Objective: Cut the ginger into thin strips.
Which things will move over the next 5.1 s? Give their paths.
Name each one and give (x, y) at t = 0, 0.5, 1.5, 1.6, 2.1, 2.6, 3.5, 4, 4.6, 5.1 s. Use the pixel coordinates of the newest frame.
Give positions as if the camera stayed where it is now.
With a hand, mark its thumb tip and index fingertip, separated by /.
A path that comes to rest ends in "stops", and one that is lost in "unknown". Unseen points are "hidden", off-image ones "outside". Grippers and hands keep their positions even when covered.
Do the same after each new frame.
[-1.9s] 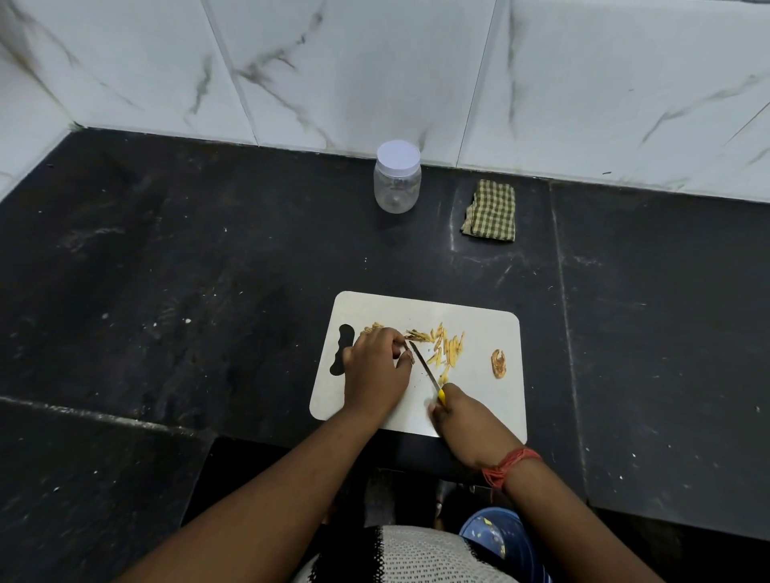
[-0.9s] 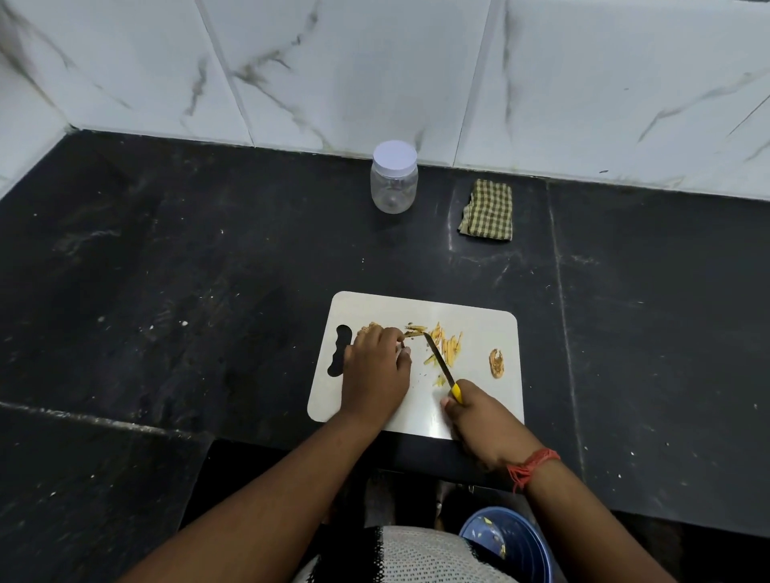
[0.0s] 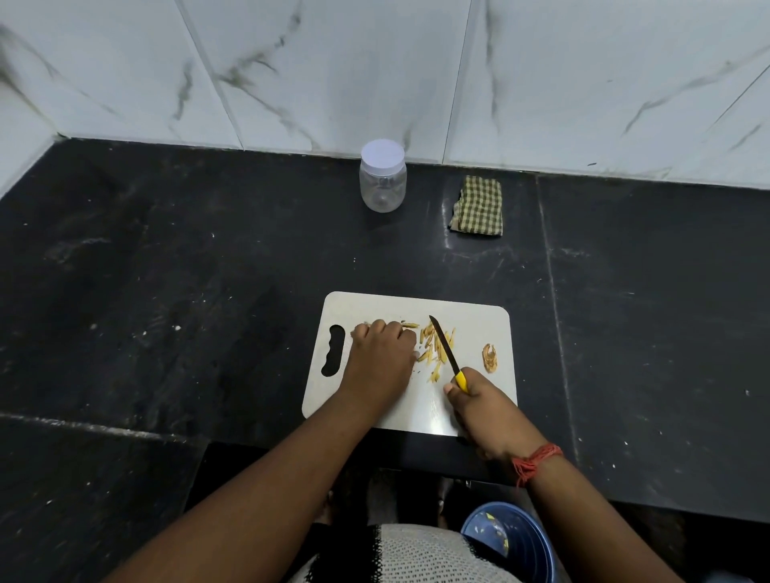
yellow-handled knife: (450, 355) (445, 360) (423, 370) (423, 370) (427, 369) (424, 369) (427, 381) (439, 400) (451, 377) (460, 361)
left hand: (414, 343)/(409, 338) (411, 348)/(408, 327) (399, 354)/(404, 343) (400, 353)/(403, 343) (400, 353)/(400, 348) (405, 347)/(403, 346) (402, 341)/(403, 342) (398, 342)/(406, 342) (412, 354)/(411, 342) (410, 361)/(406, 353)
right hand: (446, 380)/(453, 397) (442, 386)/(451, 403) (423, 395)/(430, 402) (425, 399)/(430, 404) (424, 394)/(433, 405) (422, 402)/(431, 406) (427, 417)/(436, 423) (431, 423)/(445, 442) (442, 402)/(453, 421) (452, 387)/(460, 406)

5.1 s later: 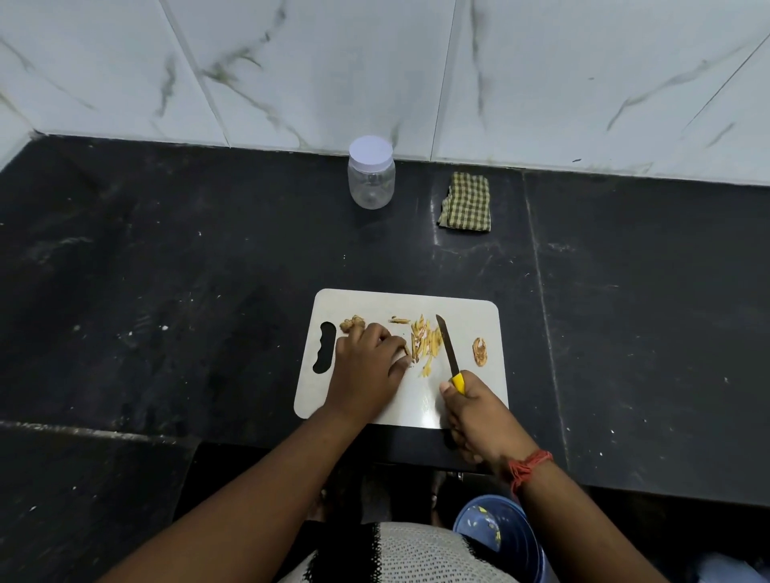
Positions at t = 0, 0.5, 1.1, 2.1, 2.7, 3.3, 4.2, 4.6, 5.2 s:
yellow-handled knife: (451, 355) (451, 352) (448, 355) (422, 344) (404, 347) (384, 340) stops
knob of ginger root: (353, 323) (353, 323) (353, 323) (354, 325) (368, 330) stops
left hand: (402, 356)/(398, 349) (396, 334)/(398, 316) (407, 333)/(398, 335) (354, 340)/(352, 322) (375, 338)/(368, 319) (366, 332)/(367, 329) (367, 327)/(369, 325) stops
right hand: (443, 381)/(452, 399) (443, 378)/(452, 397) (440, 381)/(450, 401) (415, 370)/(420, 388) (402, 369)/(405, 382) (390, 366)/(395, 374) (389, 367)/(394, 366) (389, 367)/(397, 359) (386, 367)/(390, 368)

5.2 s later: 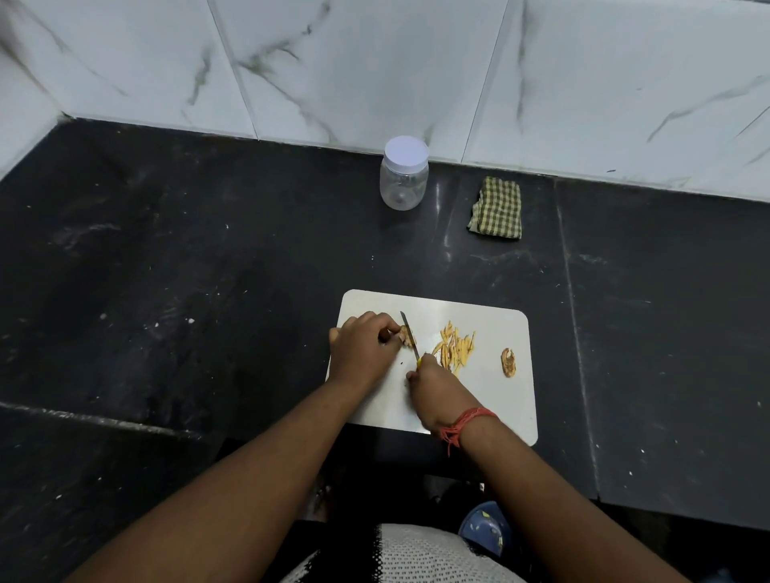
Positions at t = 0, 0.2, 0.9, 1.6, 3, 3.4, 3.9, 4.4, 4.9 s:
yellow-handled knife: (411, 340) (410, 339) (414, 362) (443, 362) (438, 348) (429, 351) (425, 348) (424, 343) (431, 365)
left hand: (398, 331)/(395, 331) (398, 331)/(395, 333) (391, 333)/(395, 335) (407, 339)/(414, 319) (416, 346)/(409, 326) (418, 342)/(412, 331) (416, 344)/(410, 336) (413, 339)/(406, 333) (410, 338)/(406, 331)
right hand: (415, 373)/(418, 374) (411, 373)/(417, 370) (423, 408)/(423, 400) (437, 389)/(444, 407) (436, 374)/(441, 383) (430, 376)/(437, 385) (433, 384)/(433, 383) (428, 382)/(434, 380) (440, 407)/(443, 405)

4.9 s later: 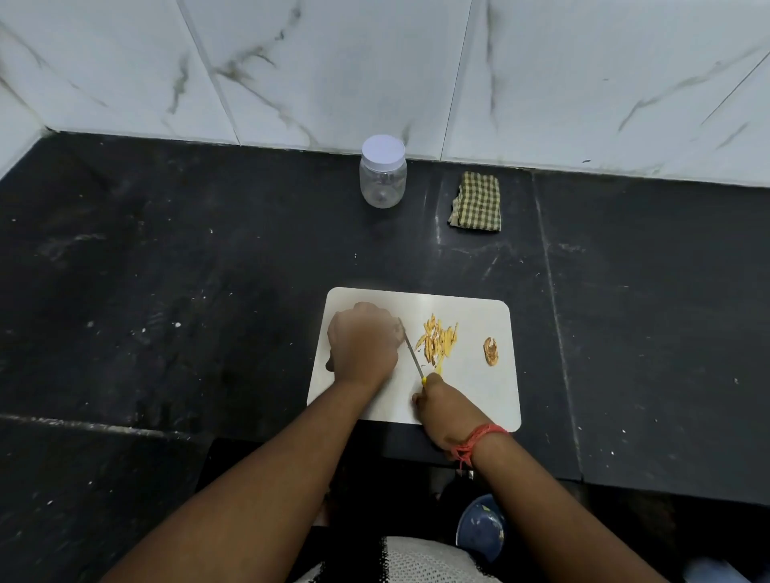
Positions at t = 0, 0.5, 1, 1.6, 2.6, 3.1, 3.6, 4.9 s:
yellow-handled knife: (414, 357) (424, 361) (409, 343) (407, 342) (409, 337) (408, 339) stops
right hand: (424, 397)/(427, 395) (421, 389)/(431, 400) (411, 372)/(419, 376) (412, 373)/(419, 374) (420, 370)/(424, 371) (413, 374)/(415, 376) (410, 377)/(413, 375) (414, 380)/(414, 382)

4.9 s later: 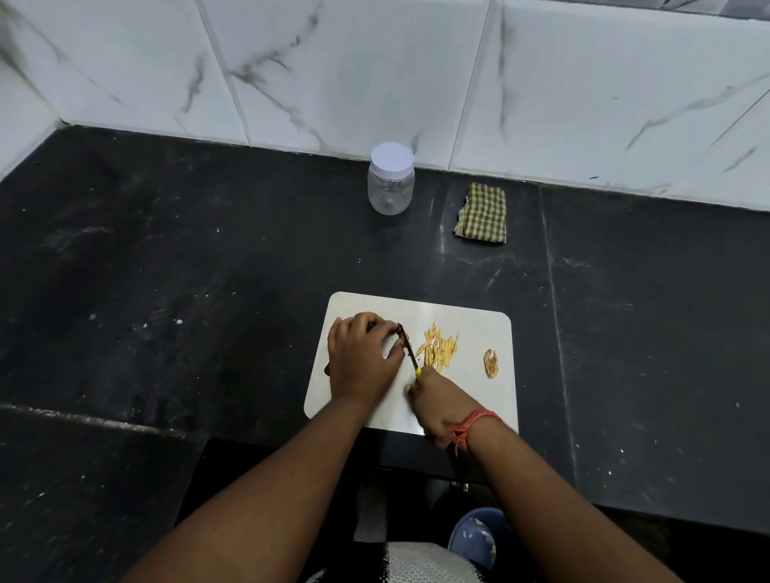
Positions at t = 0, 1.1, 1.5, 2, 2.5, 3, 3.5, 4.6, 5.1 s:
yellow-handled knife: (410, 352) (428, 382) (443, 353) (445, 341) (434, 351) (427, 360) (424, 364) (419, 356) (423, 363)
left hand: (394, 342)/(389, 331) (385, 333)/(387, 319) (388, 344)/(387, 328) (393, 343)/(395, 338) (406, 351)/(405, 346) (405, 346)/(401, 339) stops
right hand: (412, 389)/(412, 391) (423, 411)/(439, 427) (436, 379)/(440, 394) (437, 369)/(439, 382) (430, 375)/(434, 383) (430, 391)/(437, 397) (430, 394)/(437, 398) (429, 395)/(429, 394) (426, 400)/(426, 397)

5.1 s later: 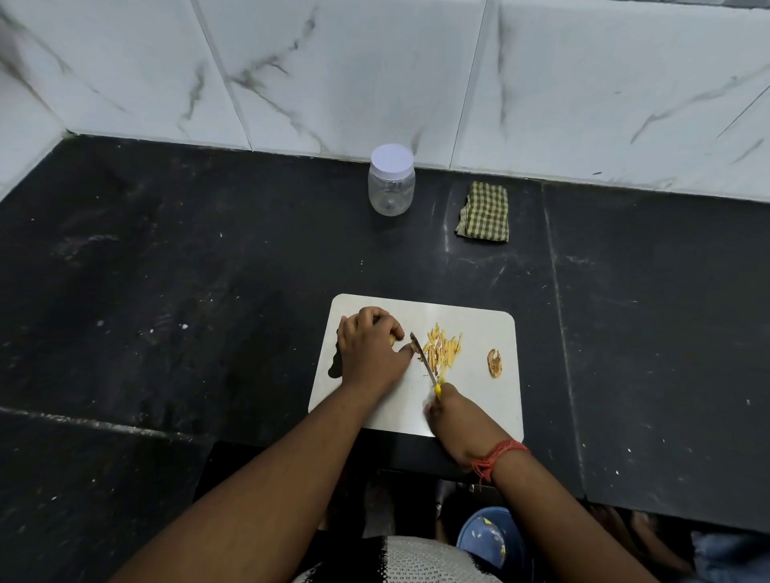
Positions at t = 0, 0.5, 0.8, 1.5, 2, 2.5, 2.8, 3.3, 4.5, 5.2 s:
yellow-handled knife: (426, 364) (436, 391) (440, 378) (452, 355) (449, 357) (460, 359) (461, 355) (469, 352) (460, 353) (455, 353)
left hand: (412, 342)/(400, 337) (411, 338)/(401, 335) (402, 339)/(406, 334) (406, 340)/(410, 328) (406, 339)/(404, 332) (402, 338)/(402, 330) (412, 326)/(417, 318) (391, 331)/(396, 324) (384, 334)/(384, 326) (407, 347)/(393, 348)
right hand: (430, 401)/(430, 397) (441, 426)/(445, 432) (434, 406)/(440, 421) (446, 383)/(445, 397) (442, 383)/(443, 398) (451, 385)/(454, 401) (454, 381)/(453, 395) (461, 376)/(463, 391) (451, 376)/(452, 390) (445, 376)/(450, 391)

